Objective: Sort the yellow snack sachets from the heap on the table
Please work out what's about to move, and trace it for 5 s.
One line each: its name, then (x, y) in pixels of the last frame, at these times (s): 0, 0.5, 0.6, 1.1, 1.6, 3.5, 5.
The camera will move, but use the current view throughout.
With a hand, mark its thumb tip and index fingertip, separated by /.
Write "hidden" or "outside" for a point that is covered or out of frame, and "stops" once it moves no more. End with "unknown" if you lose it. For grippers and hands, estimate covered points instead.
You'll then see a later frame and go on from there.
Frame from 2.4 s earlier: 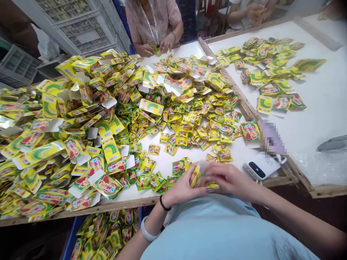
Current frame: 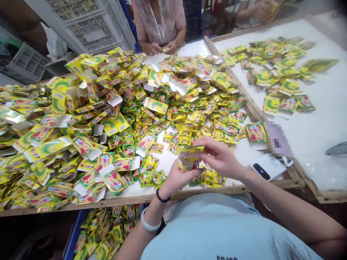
yellow snack carton: (187, 166) (197, 171) (201, 175) hidden hidden hidden hidden
yellow snack carton: (114, 180) (114, 180) (114, 180) (114, 180) (114, 180) (174, 176) hidden
small stack of snack sachets: hidden hidden hidden (196, 174) (194, 169) (219, 152) hidden
left hand: (203, 171)/(197, 167) (208, 186)/(205, 158) (209, 175)/(200, 146) (194, 182)/(192, 171) (196, 173)/(194, 155) (172, 160)/(171, 155) (175, 158)/(178, 143)
right hand: (199, 155)/(194, 150) (206, 175)/(202, 177) (212, 166)/(208, 169) (203, 174)/(210, 166) (201, 171)/(203, 168) (217, 159)/(215, 156) (251, 126)/(256, 117)

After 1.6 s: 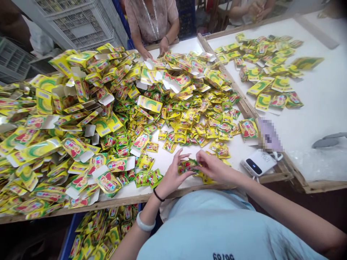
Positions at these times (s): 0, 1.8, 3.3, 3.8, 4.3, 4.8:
yellow snack carton: (108, 182) (168, 175) hidden hidden hidden hidden
small stack of snack sachets: (189, 167) (212, 149) hidden hidden hidden hidden
small stack of snack sachets: hidden hidden hidden (184, 162) (185, 162) (198, 156)
left hand: (191, 171)/(188, 153) (167, 159)/(166, 154) (171, 157)/(173, 142) (167, 152)/(169, 152) (166, 164)/(171, 157) (141, 163)/(142, 158)
right hand: (196, 168)/(197, 166) (210, 157)/(209, 153) (242, 123)/(247, 114) (185, 163)/(187, 162) (187, 165)/(181, 162) (198, 160)/(195, 158)

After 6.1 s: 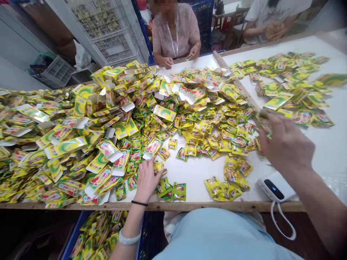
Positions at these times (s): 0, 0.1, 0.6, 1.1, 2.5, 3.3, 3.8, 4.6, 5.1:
small stack of snack sachets: hidden hidden (179, 162) (183, 172) (190, 151) hidden hidden hidden hidden
yellow snack carton: hidden hidden hidden hidden (187, 169) (200, 178) hidden hidden hidden
left hand: (165, 169)/(158, 159) (162, 170)/(157, 165) (167, 167)/(169, 168) (184, 176)/(182, 169) (205, 168)/(200, 168) (218, 199)/(216, 164) (168, 160)/(171, 151) (190, 166)/(195, 164) (177, 159)/(177, 152)
right hand: (253, 132)/(257, 119) (224, 138)/(223, 128) (185, 160)/(186, 163) (184, 174)/(184, 173) (195, 150)/(192, 147) (205, 184)/(208, 191) (217, 168)/(217, 159) (200, 169)/(201, 172) (203, 168)/(200, 162)

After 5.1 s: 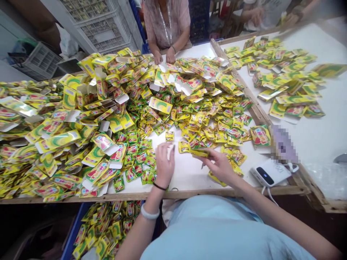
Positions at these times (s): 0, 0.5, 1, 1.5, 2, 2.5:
small stack of snack sachets: (200, 153) (203, 161) (201, 158) (202, 163) (201, 150) (200, 161)
yellow snack carton: (105, 144) (106, 141) (184, 154) (189, 150) (196, 162) (195, 174)
left hand: (173, 151)/(174, 144) (119, 140)/(100, 135) (188, 165)/(182, 142) (191, 149)/(193, 141) (210, 166)/(206, 168) (210, 181)/(205, 179)
right hand: (198, 158)/(196, 153) (204, 164)/(202, 161) (203, 161)/(197, 155) (206, 162)/(200, 158) (207, 152)/(204, 147) (206, 164)/(206, 165)

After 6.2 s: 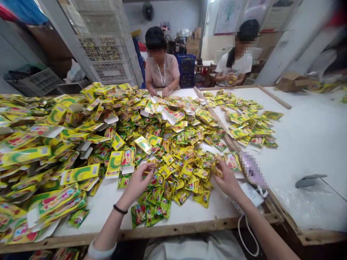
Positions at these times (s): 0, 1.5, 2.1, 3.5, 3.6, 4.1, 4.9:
small stack of snack sachets: hidden (185, 183) (185, 182) (186, 200) (196, 200) (198, 178) hidden
yellow snack carton: (128, 160) (128, 160) (128, 160) (181, 188) (185, 181) (181, 198) (181, 209)
left hand: (154, 170)/(157, 165) (178, 188)/(178, 181) (182, 184)/(180, 185) (173, 190)/(177, 178) (167, 185)/(165, 171) (192, 210)/(190, 205) (194, 236)/(196, 197)
right hand: (212, 171)/(213, 155) (191, 183)/(196, 193) (187, 186)/(191, 190) (189, 202)/(183, 199) (196, 203)/(186, 197) (200, 185)/(198, 180) (195, 219)/(187, 228)

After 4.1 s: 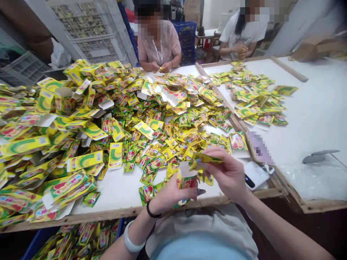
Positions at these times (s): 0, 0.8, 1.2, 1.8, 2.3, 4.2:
yellow snack carton: (188, 181) (188, 189) (257, 122) (316, 95) (316, 95) hidden
small stack of snack sachets: hidden hidden hidden hidden (178, 160) (189, 156)
yellow snack carton: (115, 155) (115, 155) (115, 155) (115, 155) (115, 155) (164, 169)
left hand: (200, 191)/(197, 186) (201, 213)/(202, 178) (184, 175)/(180, 152) (158, 167)/(160, 158) (170, 170)/(165, 154) (177, 177)/(176, 161)
right hand: (207, 167)/(205, 162) (203, 199)/(195, 207) (254, 135)/(255, 130) (220, 142)/(224, 142) (185, 162)/(188, 161) (186, 163)/(185, 159)

